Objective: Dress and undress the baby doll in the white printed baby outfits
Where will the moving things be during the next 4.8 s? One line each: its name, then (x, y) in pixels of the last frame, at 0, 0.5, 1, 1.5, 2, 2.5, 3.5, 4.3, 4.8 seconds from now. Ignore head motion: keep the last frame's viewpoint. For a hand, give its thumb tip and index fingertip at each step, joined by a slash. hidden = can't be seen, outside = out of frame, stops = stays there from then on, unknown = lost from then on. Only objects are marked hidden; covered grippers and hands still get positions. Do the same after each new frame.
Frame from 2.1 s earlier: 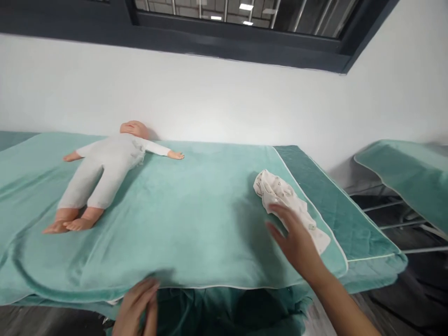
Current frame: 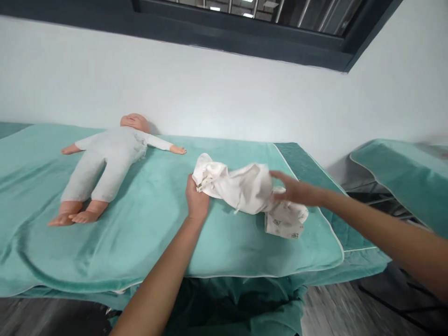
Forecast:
white printed baby shirt: (234, 185) (234, 192) (218, 187) (218, 171) (216, 195) (212, 194) (213, 179) (215, 182) (215, 183)
white printed baby pants: (286, 218) (305, 220) (311, 210) stops
left hand: (208, 180)/(202, 172) (205, 193)/(212, 171) (192, 158)/(199, 152) (152, 147)/(163, 132) (183, 159)/(179, 155) (195, 173)/(190, 164) (204, 182)/(198, 172) (194, 201)/(194, 206) (193, 200)/(194, 203)
right hand: (268, 196)/(265, 174) (302, 213)/(285, 200) (221, 164)/(221, 165) (280, 154)/(260, 147) (252, 162)/(243, 157) (222, 176)/(231, 164) (218, 190)/(220, 178) (263, 179)/(267, 183) (254, 174)/(253, 166)

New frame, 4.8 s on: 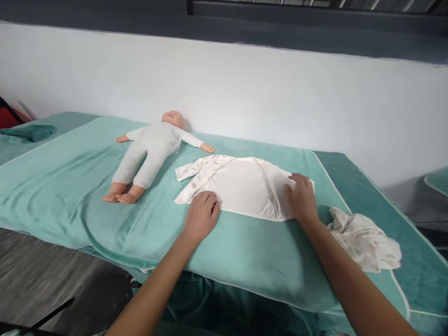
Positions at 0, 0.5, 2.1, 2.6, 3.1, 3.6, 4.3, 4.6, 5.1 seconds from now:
baby doll: (158, 143) (158, 143) (157, 137) (226, 157) (252, 181) (252, 183) (256, 179) stops
white printed baby shirt: (242, 188) (239, 185) (212, 182) (212, 182) (212, 182) (212, 182) (211, 187) (212, 187) (214, 184)
left hand: (218, 201)/(218, 204) (179, 182)/(176, 175) (140, 144)/(150, 149) (215, 169)/(215, 163) (234, 187)/(235, 184) (225, 186)/(232, 182) (195, 161)/(193, 158) (205, 162)/(202, 161) (212, 158)/(211, 165)
right hand: (287, 184)/(286, 176) (240, 189)/(244, 177) (164, 115)/(170, 121) (235, 127)/(241, 127) (246, 150)/(250, 145) (216, 165)/(218, 161) (214, 160)/(222, 163) (212, 162)/(221, 164) (225, 155)/(223, 154)

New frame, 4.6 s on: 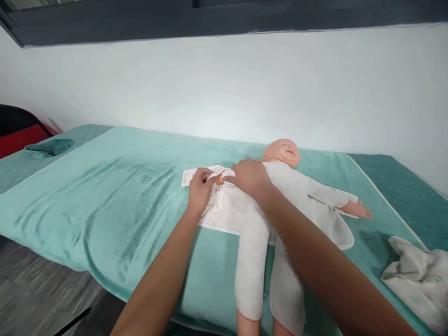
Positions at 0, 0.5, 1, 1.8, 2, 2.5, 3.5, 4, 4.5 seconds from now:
baby doll: (280, 194) (279, 192) (271, 193) (258, 189) (260, 194) (260, 194) (253, 187) (243, 184) (244, 186)
white printed baby shirt: (225, 207) (228, 205) (229, 199) (239, 190) (238, 191) (247, 191) (298, 214) (300, 212) (303, 209)
left hand: (215, 175)/(212, 174) (223, 172)/(223, 179) (226, 163)/(225, 170) (242, 198)/(239, 187) (239, 231)/(241, 206) (243, 239)/(249, 241) (298, 180)/(304, 177) (281, 172)/(286, 172) (285, 174)/(288, 165)
right hand: (224, 174)/(235, 176) (239, 167)/(237, 165) (297, 173)/(296, 173) (280, 176)/(276, 169) (255, 175)/(249, 161) (265, 162)/(253, 161) (353, 169)/(345, 173) unknown

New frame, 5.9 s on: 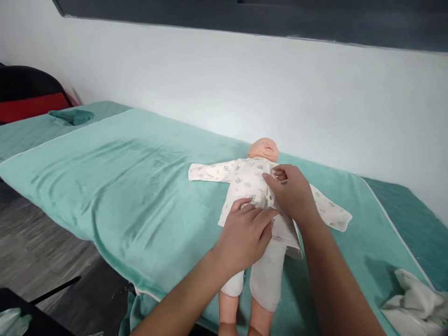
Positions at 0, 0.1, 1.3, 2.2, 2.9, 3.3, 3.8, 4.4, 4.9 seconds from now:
baby doll: (258, 198) (258, 198) (258, 198) (258, 198) (258, 198) (262, 205) (275, 180) (280, 187) (280, 187)
white printed baby shirt: (253, 187) (253, 185) (260, 196) (261, 197) (262, 198) (264, 199) (274, 175) stops
white printed baby pants: (419, 306) (419, 306) (419, 306) (419, 306) (419, 306) (419, 306) (419, 306) (419, 306) (397, 305)
left hand: (268, 222)/(279, 215) (268, 221)/(278, 216) (198, 175)/(198, 166) (190, 166)/(190, 161) (186, 169)/(187, 161) (242, 181)/(239, 179) (249, 167)/(247, 161) (238, 199)/(236, 185) (240, 210)/(240, 203)
right hand: (268, 174)/(272, 172) (267, 170)/(271, 171) (279, 244)/(285, 222) (298, 245)/(301, 245) (300, 254)/(302, 245) (287, 195)/(280, 196) (293, 182)/(289, 181) outside/(403, 309) (387, 305)/(390, 305)

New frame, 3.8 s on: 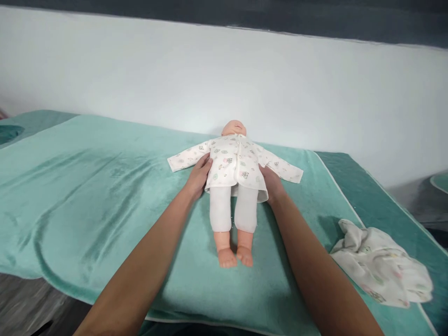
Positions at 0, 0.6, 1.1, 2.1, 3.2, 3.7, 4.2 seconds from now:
white printed baby pants: (382, 264) (382, 264) (332, 244) (196, 233) hidden (205, 253) (230, 264)
left hand: (213, 158)/(213, 153) (206, 191)/(204, 178) (206, 201)/(208, 194) (157, 200)/(197, 193) unknown
right hand: (254, 164)/(251, 164) (334, 270)/(339, 247) (324, 248)/(329, 247) (233, 240)/(211, 231) unknown

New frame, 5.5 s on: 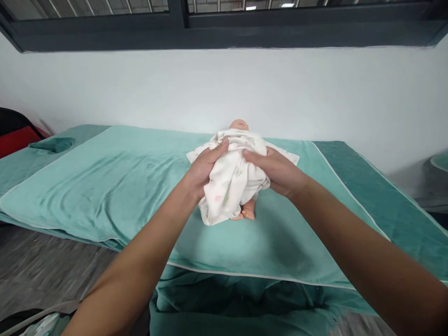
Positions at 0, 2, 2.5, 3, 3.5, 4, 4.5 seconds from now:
white printed baby pants: (231, 177) (250, 202) (246, 195) (239, 190) (234, 193) stops
left hand: (241, 143)/(249, 153) (257, 200)/(260, 191) (242, 173)/(246, 170) (246, 168)/(238, 166) (246, 168)/(241, 164) (241, 164)/(234, 166) (244, 159)/(237, 163)

